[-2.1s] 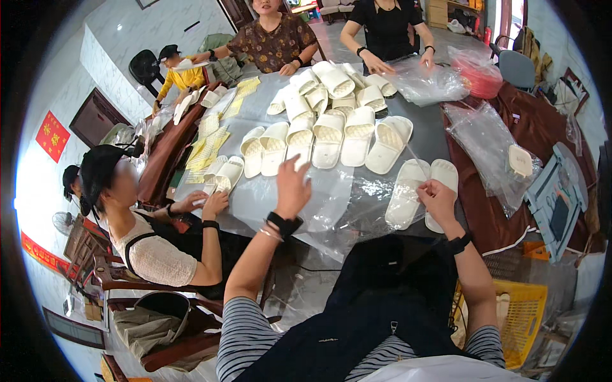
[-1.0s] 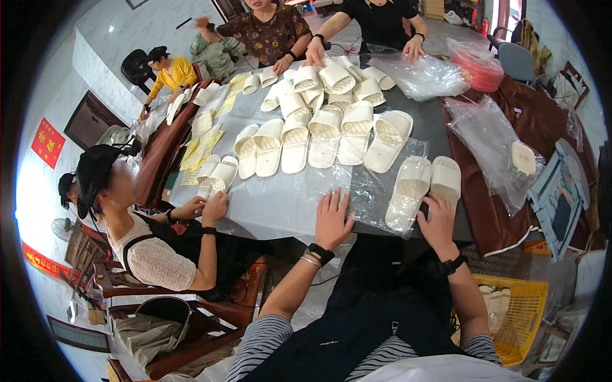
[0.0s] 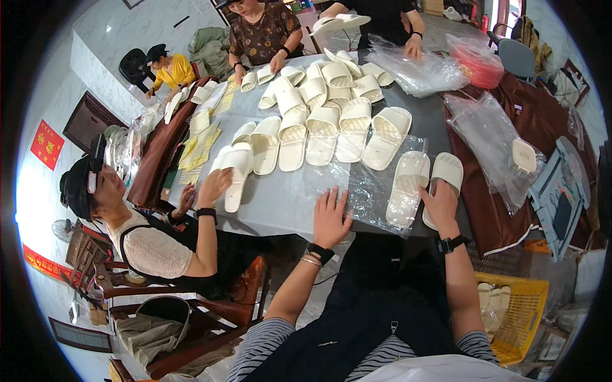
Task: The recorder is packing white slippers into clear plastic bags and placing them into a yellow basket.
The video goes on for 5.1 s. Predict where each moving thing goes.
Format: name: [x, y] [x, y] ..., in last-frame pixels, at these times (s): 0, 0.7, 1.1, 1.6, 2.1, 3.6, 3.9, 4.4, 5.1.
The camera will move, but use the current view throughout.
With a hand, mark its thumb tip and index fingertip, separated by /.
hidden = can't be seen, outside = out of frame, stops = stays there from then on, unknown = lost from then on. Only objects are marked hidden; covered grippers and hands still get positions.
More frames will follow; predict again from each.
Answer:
pair of white slippers: [426, 189] [438, 217] [440, 221] [441, 221] [446, 220] [443, 255] [438, 243] [437, 233] [433, 211]
clear plastic bag: [377, 189] [385, 197] [418, 190] [398, 181] [402, 176] [405, 184] [417, 181] [432, 178] [415, 186]
right hand: [422, 189]/[435, 186] [439, 215]/[445, 217] [440, 220]/[447, 220] [438, 219]/[445, 218] [447, 222]/[452, 221] [446, 256]/[448, 252] [440, 243]/[443, 241] [433, 229]/[437, 228] [435, 209]/[442, 208]

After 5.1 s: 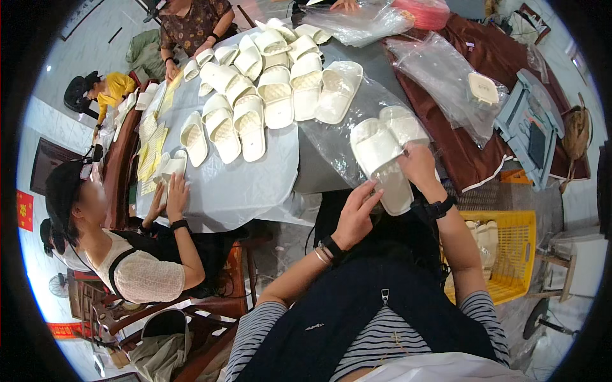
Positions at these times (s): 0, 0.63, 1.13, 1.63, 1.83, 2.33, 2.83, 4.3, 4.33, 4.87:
clear plastic bag: [368, 134] [371, 146] [359, 143] [360, 138] [359, 134] [359, 138] [358, 138] [359, 139] [360, 140] [366, 130]
left hand: [366, 208]/[381, 190] [300, 123]/[293, 116] [279, 124]/[277, 119] [331, 159]/[303, 140] [328, 158]/[302, 142] [324, 160]/[296, 142] [321, 162]/[301, 142] [323, 163]/[301, 142] [322, 163]/[301, 142] [396, 194]/[415, 168]

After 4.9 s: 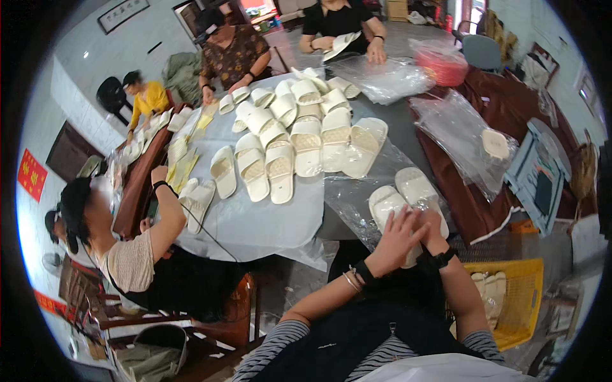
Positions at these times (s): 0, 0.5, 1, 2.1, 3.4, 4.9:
pair of white slippers: [407, 210] [409, 212] [404, 207] [404, 193] [401, 210] [419, 225]
clear plastic bag: [387, 186] [392, 195] [405, 203] [413, 218] [402, 209] [418, 230]
left hand: [409, 246]/[428, 222] [414, 235]/[427, 216] [425, 267]/[449, 241] [366, 259]/[381, 238] [356, 230]/[355, 241] [420, 277]/[418, 275]
right hand: [407, 218]/[413, 217] [414, 216]/[414, 210] [406, 202]/[411, 201] [490, 250]/[490, 236] [443, 223]/[445, 235] [445, 241]/[437, 238]

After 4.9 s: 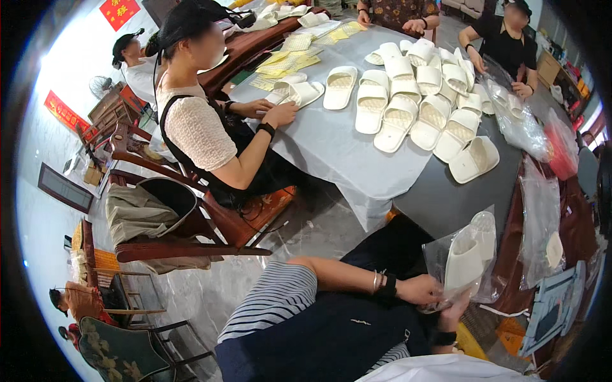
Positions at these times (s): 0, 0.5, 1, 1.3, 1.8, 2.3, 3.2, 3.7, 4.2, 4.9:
pair of white slippers: [470, 256] [524, 348] outside [411, 357] [424, 374] [417, 358] hidden hidden hidden hidden
clear plastic bag: [464, 260] [514, 347] outside [403, 355] [415, 374] [411, 356] hidden hidden hidden hidden
clear plastic bag: hidden hidden hidden hidden hidden hidden [537, 211] [531, 215] [497, 234] [459, 240]
left hand: [442, 298]/[440, 295] [460, 263]/[476, 245] [461, 263]/[486, 240] [463, 252]/[488, 233] unknown
right hand: [470, 286]/[465, 279] [510, 366]/[515, 356] outside [405, 368]/[399, 361] [410, 374]/[397, 367] [416, 355]/[410, 354] [526, 238]/[531, 234] [513, 256]/[514, 254] [527, 242]/[532, 240] [465, 156]/[470, 146]

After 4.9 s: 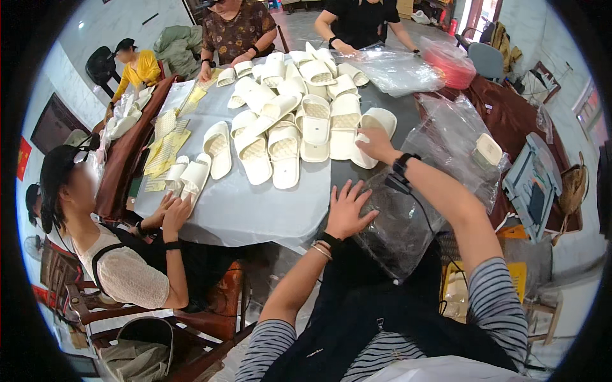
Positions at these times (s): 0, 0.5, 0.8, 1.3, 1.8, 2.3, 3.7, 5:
pair of white slippers: [360, 134] [380, 101] [429, 84] [425, 185] [420, 236] [405, 209] [405, 196] [392, 207]
clear plastic bag: [402, 218] [408, 217] [383, 179] [371, 164] [388, 163] [378, 160] [395, 168] [385, 183]
left hand: [376, 213]/[369, 191] [379, 211]/[371, 187] [358, 201]/[340, 178] [361, 204]/[360, 183] [362, 210]/[376, 190] [378, 227]/[400, 202] [393, 253]/[425, 227] [407, 235]/[430, 215]
right hand: [359, 142]/[358, 130] [373, 98]/[380, 86] [431, 87]/[430, 77] [431, 186]/[429, 176] [432, 238]/[424, 231] [414, 207]/[412, 197] [408, 210]/[410, 193] [398, 219]/[399, 201]

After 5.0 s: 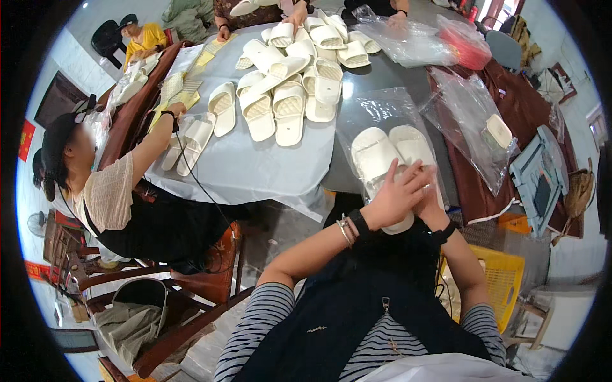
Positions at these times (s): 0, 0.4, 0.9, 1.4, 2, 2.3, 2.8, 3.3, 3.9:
pair of white slippers: [396, 174] [399, 165] [400, 161] [396, 156] [396, 164] [396, 164] [396, 164] [402, 178] [411, 186]
clear plastic bag: [390, 148] [393, 151] [398, 164] [395, 168] [391, 175] [398, 180] [403, 181] [399, 176] [409, 186]
left hand: [408, 202]/[433, 184] [410, 225]/[440, 213] [394, 224]/[417, 202] [370, 221]/[374, 205] [354, 232]/[355, 229] [353, 237]/[360, 205] [364, 228]/[368, 218] [365, 198]/[364, 217] [401, 229]/[403, 237]
right hand: [401, 188]/[403, 168] [401, 184]/[404, 161] [398, 168]/[401, 152] [410, 206]/[405, 190] [446, 213]/[450, 201] [451, 220]/[458, 197] [452, 221]/[457, 219] [443, 203]/[444, 209] [442, 205]/[426, 200]

